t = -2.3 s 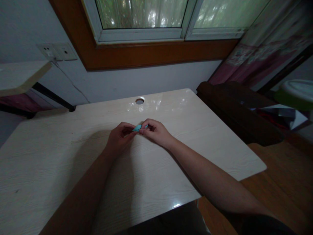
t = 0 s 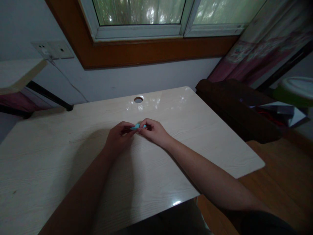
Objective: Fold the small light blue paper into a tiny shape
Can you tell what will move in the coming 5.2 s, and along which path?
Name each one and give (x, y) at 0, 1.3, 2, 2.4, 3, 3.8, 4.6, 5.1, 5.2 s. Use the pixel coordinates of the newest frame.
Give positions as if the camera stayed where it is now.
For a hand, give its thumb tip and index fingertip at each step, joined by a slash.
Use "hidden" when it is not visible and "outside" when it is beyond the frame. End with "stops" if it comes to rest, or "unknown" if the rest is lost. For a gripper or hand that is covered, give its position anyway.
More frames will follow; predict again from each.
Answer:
left hand: (136, 133)/(134, 128) (132, 127)/(130, 126) (134, 129)/(130, 127) stops

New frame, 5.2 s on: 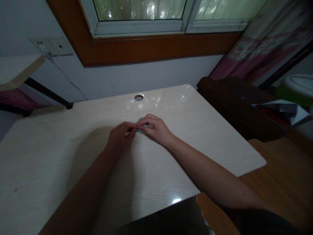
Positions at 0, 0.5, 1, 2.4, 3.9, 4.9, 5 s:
right hand: (139, 128)/(138, 127) (141, 124)/(140, 126) (141, 124)/(141, 126) (140, 125)/(139, 127) (141, 124)/(138, 124) (140, 124)/(140, 121) (141, 124)/(141, 121)

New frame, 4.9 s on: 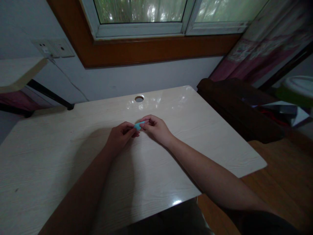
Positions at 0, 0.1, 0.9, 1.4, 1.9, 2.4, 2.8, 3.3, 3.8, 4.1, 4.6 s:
right hand: (141, 125)/(141, 122) (141, 125)/(141, 122) (143, 125)/(141, 122) (139, 132)/(137, 128) (140, 132)/(139, 132) (140, 130)/(141, 131) (140, 129)/(141, 128) stops

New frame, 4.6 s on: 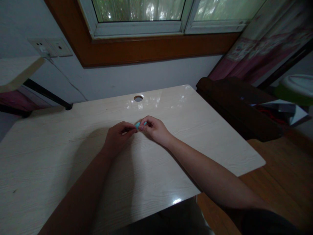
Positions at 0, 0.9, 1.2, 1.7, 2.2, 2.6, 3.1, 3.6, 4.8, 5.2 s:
right hand: (139, 128)/(141, 127) (139, 128)/(141, 128) (138, 128)/(140, 127) (138, 129)/(140, 128) (137, 129)/(140, 126) (138, 130)/(140, 118) (141, 124)/(142, 117) (138, 126)/(137, 125) (138, 126)/(137, 128) (139, 124)/(139, 127)

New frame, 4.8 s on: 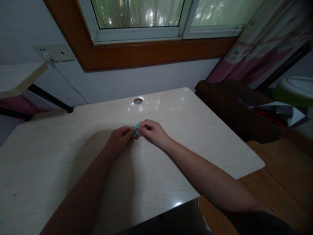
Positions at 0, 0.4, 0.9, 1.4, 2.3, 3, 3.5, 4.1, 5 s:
right hand: (138, 129)/(137, 131) (139, 127)/(139, 129) (136, 131)/(137, 132) (140, 127)/(142, 120) (138, 133)/(137, 130) (138, 133)/(137, 130) (138, 133)/(137, 130) (138, 133)/(137, 130) (138, 133)/(140, 132)

